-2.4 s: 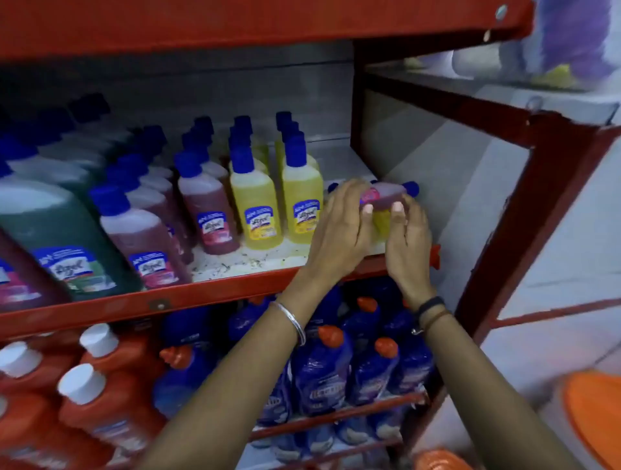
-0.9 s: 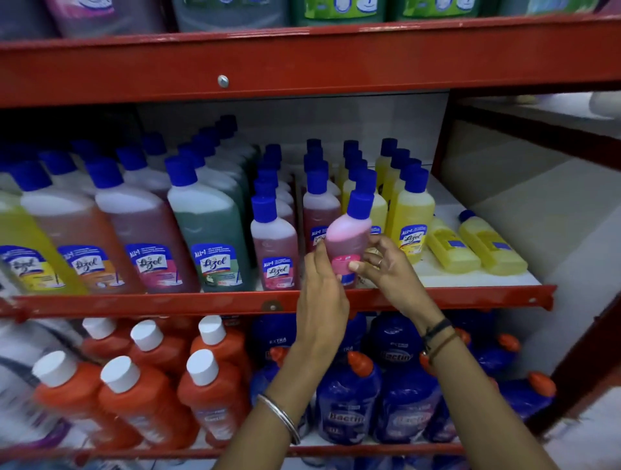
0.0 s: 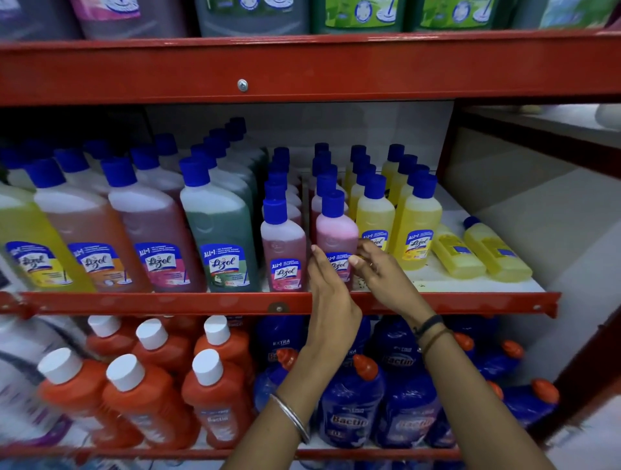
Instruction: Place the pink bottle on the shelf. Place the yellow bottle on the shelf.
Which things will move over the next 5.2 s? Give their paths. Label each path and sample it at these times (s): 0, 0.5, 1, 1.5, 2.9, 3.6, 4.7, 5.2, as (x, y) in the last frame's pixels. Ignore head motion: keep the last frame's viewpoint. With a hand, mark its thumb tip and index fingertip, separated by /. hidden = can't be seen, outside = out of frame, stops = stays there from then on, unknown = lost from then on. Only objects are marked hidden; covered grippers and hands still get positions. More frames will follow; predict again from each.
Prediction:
small yellow Lizol bottle with blue cap: (455, 253) (455, 253) (457, 240) (460, 232) (387, 247) stops
small yellow Lizol bottle with blue cap: (496, 252) (496, 252) (496, 252) (496, 252) (496, 252) (499, 242) (449, 245) (443, 245)
left hand: (340, 292)/(315, 244) (438, 275)/(439, 254) (457, 253)/(453, 256) (439, 274)/(432, 234) (425, 286)/(424, 252) (493, 263)/(476, 256) (432, 291)/(429, 250) (434, 294)/(412, 242)
right hand: (348, 256)/(343, 246) (464, 237)/(468, 232) (460, 241)/(468, 233) (459, 254)/(463, 237) (438, 244)/(439, 232) (493, 249)/(488, 255) (448, 259)/(443, 246) (457, 251)/(440, 252)

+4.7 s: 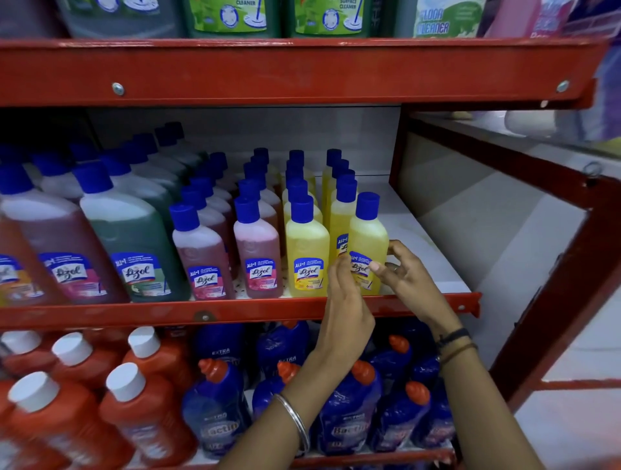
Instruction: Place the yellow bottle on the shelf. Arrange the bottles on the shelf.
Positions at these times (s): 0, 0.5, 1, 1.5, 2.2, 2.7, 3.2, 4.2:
left hand: (354, 295)/(350, 254) (357, 298)/(334, 246) (308, 282)/(291, 256) (304, 295)/(291, 256) (254, 282)/(239, 257) (230, 300)/(232, 262) (162, 306)/(173, 271) (88, 287)/(107, 263)
right hand: (369, 262)/(367, 249) (375, 254)/(360, 255) (359, 284)/(347, 256) (337, 274)/(316, 251) (258, 291)/(278, 260) unknown

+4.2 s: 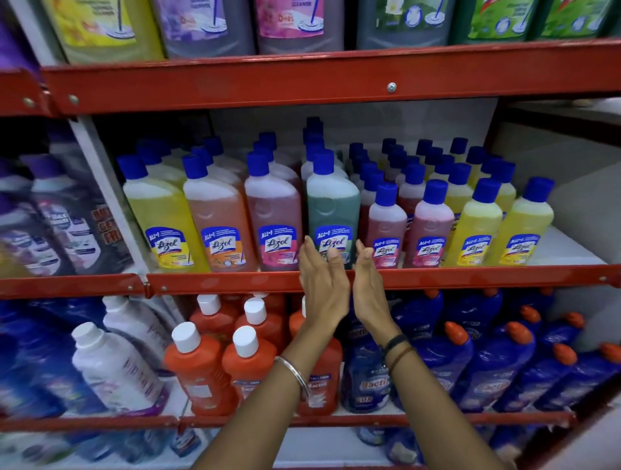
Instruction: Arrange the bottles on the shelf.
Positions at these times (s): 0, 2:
left hand: (333, 249)/(306, 235) (117, 248)/(132, 233)
right hand: (369, 248)/(359, 238) (148, 261)/(186, 239)

